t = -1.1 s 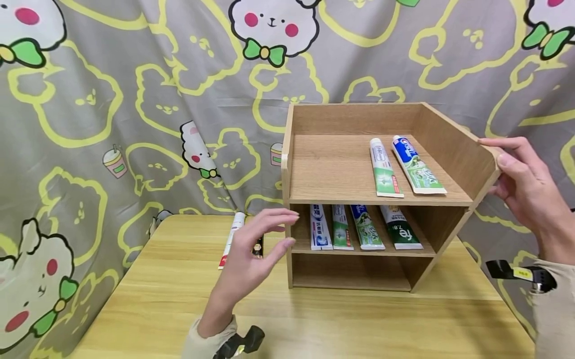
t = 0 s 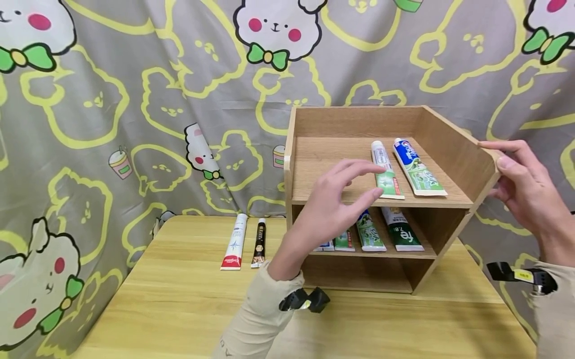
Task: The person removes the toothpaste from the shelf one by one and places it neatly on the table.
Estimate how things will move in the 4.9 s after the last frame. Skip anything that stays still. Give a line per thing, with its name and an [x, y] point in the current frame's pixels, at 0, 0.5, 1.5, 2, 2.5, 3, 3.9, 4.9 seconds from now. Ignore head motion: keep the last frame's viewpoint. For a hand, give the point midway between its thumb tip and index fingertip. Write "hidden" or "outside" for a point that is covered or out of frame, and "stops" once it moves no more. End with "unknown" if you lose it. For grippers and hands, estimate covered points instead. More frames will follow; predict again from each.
white and green toothpaste tube: [385, 169] [385, 169] [390, 171] [382, 171] [377, 162] [375, 151] [366, 165] [327, 187]
left hand: [385, 180] [400, 171] [402, 176] [392, 172] [386, 162] [381, 162] [371, 185] [329, 216]

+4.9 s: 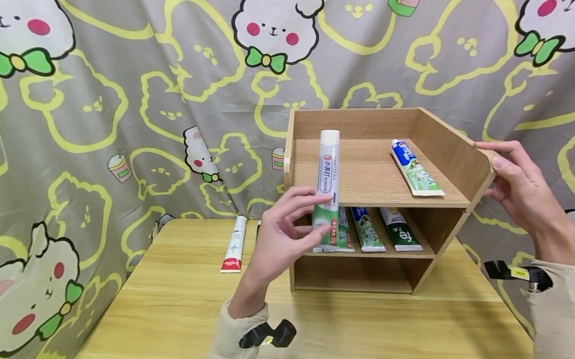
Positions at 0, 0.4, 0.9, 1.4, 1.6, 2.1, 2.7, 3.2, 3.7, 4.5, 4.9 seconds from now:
white and green toothpaste tube: [327, 188] [304, 197] [270, 210] [252, 211] [246, 211] [233, 211] [225, 212] [219, 219] [214, 225] [216, 235] [217, 242]
left hand: [329, 217] [305, 224] [270, 235] [252, 232] [245, 230] [233, 226] [224, 226] [218, 228] [212, 233] [213, 241] [213, 246]

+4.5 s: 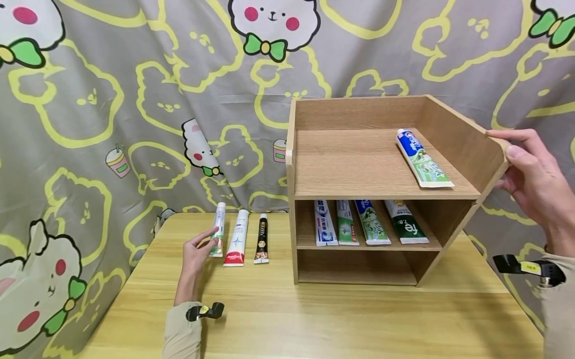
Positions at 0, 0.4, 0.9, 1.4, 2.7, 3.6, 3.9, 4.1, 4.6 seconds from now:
left hand: [215, 235] [215, 240] [217, 243] [217, 244] [211, 240] [212, 223] [215, 217] [217, 215] [227, 216]

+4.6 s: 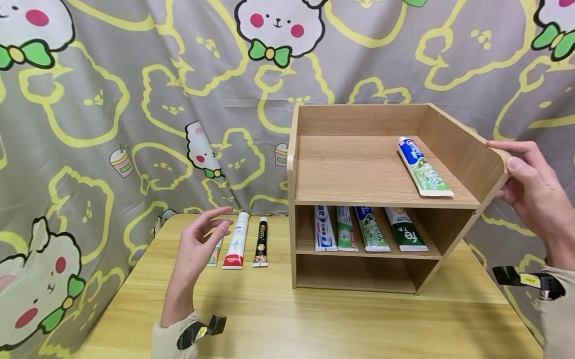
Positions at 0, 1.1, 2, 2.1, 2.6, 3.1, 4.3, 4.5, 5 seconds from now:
blue and green Crest toothpaste tube: [422, 167] [422, 167] [422, 167] [422, 167] [422, 167] [422, 167] [429, 169] [430, 170] [433, 171]
left hand: [227, 219] [281, 233] [348, 218] [353, 212] [395, 183] [428, 168] [442, 169] [443, 171] [447, 170]

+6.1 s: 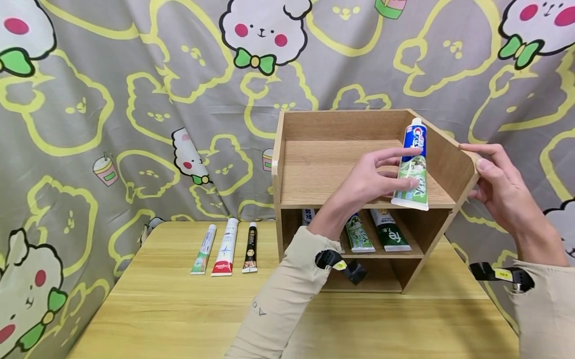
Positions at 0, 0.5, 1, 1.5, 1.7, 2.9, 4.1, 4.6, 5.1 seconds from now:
blue and green Crest toothpaste tube: [413, 166] [408, 169] [396, 174] [382, 182] [373, 187] [289, 216] [225, 226] [207, 224] [193, 225]
left hand: [422, 168] [415, 173] [403, 183] [387, 193] [378, 200] [287, 232] [222, 237] [202, 231] [189, 230]

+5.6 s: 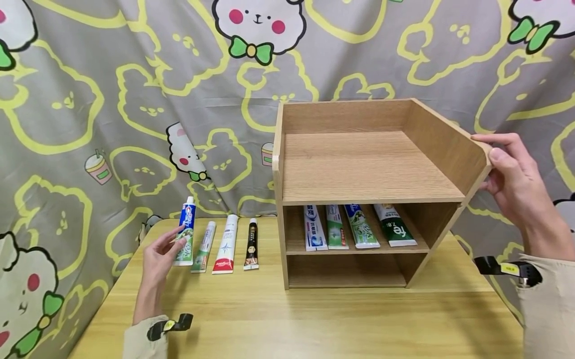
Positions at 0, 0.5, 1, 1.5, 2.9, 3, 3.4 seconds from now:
blue and green Crest toothpaste tube: [185, 232] [184, 242] [184, 246] [187, 248] [182, 249] stops
left hand: [181, 234] [179, 242] [179, 247] [183, 249] [173, 247] [173, 246] [176, 239]

